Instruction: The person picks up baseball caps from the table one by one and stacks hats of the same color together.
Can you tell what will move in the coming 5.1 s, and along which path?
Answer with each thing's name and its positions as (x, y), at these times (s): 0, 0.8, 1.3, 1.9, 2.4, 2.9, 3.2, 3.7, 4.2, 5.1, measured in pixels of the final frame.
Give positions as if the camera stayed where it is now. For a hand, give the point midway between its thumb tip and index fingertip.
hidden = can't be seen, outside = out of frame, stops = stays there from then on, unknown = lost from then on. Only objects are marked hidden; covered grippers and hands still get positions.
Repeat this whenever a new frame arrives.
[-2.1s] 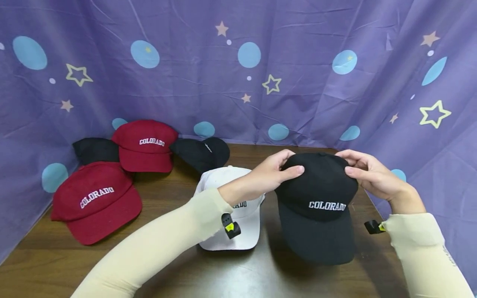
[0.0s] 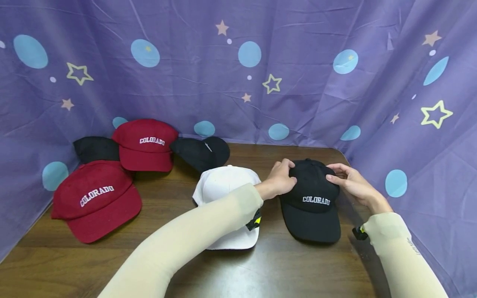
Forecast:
black Colorado baseball cap: (201, 153) (201, 153) (201, 153) (201, 153) (201, 153) (204, 152) (205, 151) (207, 142) (223, 133) (261, 202)
left hand: (289, 171) (272, 158) (224, 143) (187, 155) (183, 162) (192, 161) (194, 154) (191, 137) (200, 120) (244, 173)
right hand: (321, 173) (328, 164) (324, 154) (308, 158) (290, 170) (284, 175) (286, 175) (287, 174) (290, 169) (290, 160)

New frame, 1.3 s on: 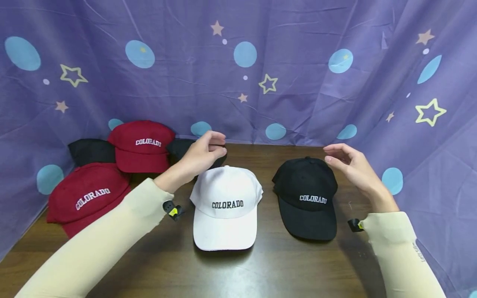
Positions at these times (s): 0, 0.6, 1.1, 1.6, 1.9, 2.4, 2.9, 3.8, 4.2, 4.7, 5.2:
black Colorado baseball cap: (181, 149) (181, 149) (181, 149) (201, 153) (202, 152) (202, 143) (216, 134) (254, 204) (262, 212) (274, 217) (304, 212)
left hand: (220, 143) (184, 156) (180, 163) (188, 162) (190, 155) (187, 138) (196, 121) (240, 174) (244, 184) (252, 181) (281, 177)
right hand: (321, 153) (304, 157) (287, 169) (281, 175) (283, 175) (284, 174) (287, 169) (286, 160) (288, 169) (304, 181) (328, 178)

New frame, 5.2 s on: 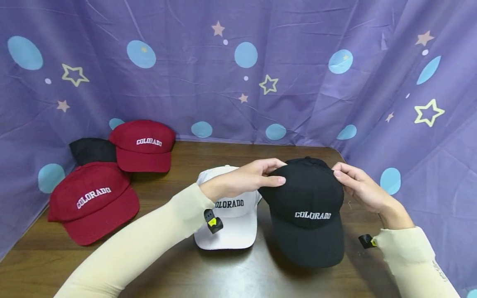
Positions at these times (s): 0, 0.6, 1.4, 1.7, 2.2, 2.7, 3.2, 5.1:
black Colorado baseball cap: (305, 211) (319, 208) (312, 204) (312, 203) (310, 202) (309, 202) (305, 206) (305, 206)
left hand: (282, 177) (296, 174) (290, 174) (287, 173) (286, 172) (283, 169) (231, 135) unknown
right hand: (328, 178) (339, 179) (328, 180) (326, 179) (325, 176) (326, 175) (329, 165) (284, 182)

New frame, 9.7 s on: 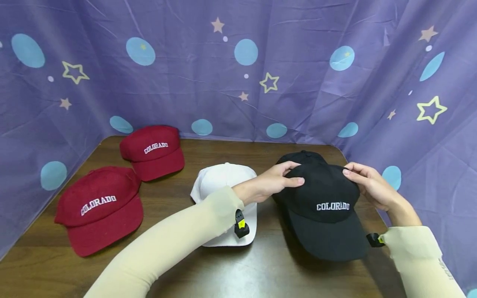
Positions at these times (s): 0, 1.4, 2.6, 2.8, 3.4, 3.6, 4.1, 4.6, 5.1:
red Colorado baseball cap: (100, 209) (100, 209) (100, 209) (100, 209) (100, 209) (100, 209) (102, 207) (104, 208) (122, 210)
left hand: (298, 174) (288, 177) (259, 159) (228, 148) (122, 154) (103, 161) (79, 174) (78, 183) (103, 177)
right hand: (337, 175) (327, 179) (325, 166) (312, 165) (256, 173) (238, 177) (217, 189) (216, 193) (188, 194)

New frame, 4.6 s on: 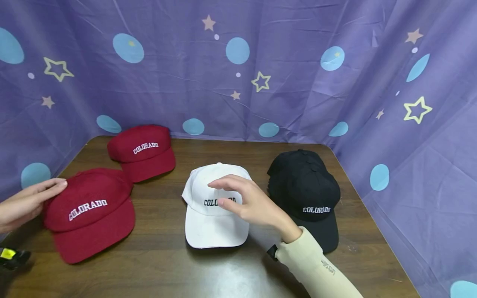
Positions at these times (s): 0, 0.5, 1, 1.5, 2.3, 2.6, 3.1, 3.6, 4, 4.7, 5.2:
red Colorado baseball cap: (90, 213) (111, 214) (131, 211) (133, 212) (131, 205) (133, 200) stops
left hand: (63, 186) (89, 179) (118, 174) (125, 175) (124, 169) (125, 165) (116, 153) (102, 140) (103, 145) (107, 145) (116, 146)
right hand: (208, 195) (179, 196) (157, 177) (154, 181) (151, 192) (150, 196) (154, 181) (193, 155) (224, 149) (238, 152) (239, 154)

